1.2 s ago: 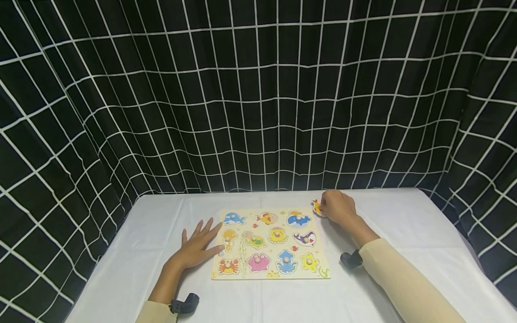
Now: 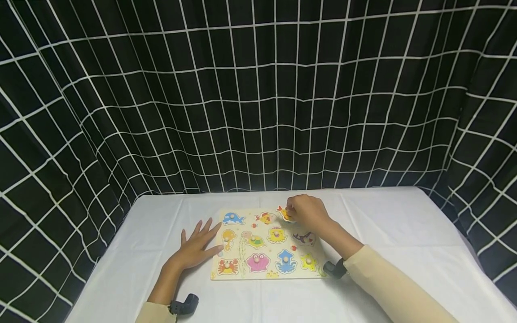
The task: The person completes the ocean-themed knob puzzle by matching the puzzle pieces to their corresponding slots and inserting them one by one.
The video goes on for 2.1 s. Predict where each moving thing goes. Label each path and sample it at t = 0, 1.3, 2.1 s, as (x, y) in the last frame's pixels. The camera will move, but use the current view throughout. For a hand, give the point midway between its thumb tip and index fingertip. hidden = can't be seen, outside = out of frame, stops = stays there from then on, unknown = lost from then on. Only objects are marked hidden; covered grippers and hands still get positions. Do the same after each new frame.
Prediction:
yellow and red fish puzzle piece: (286, 214) (264, 220) hidden
right hand: (296, 207) (274, 214) unknown

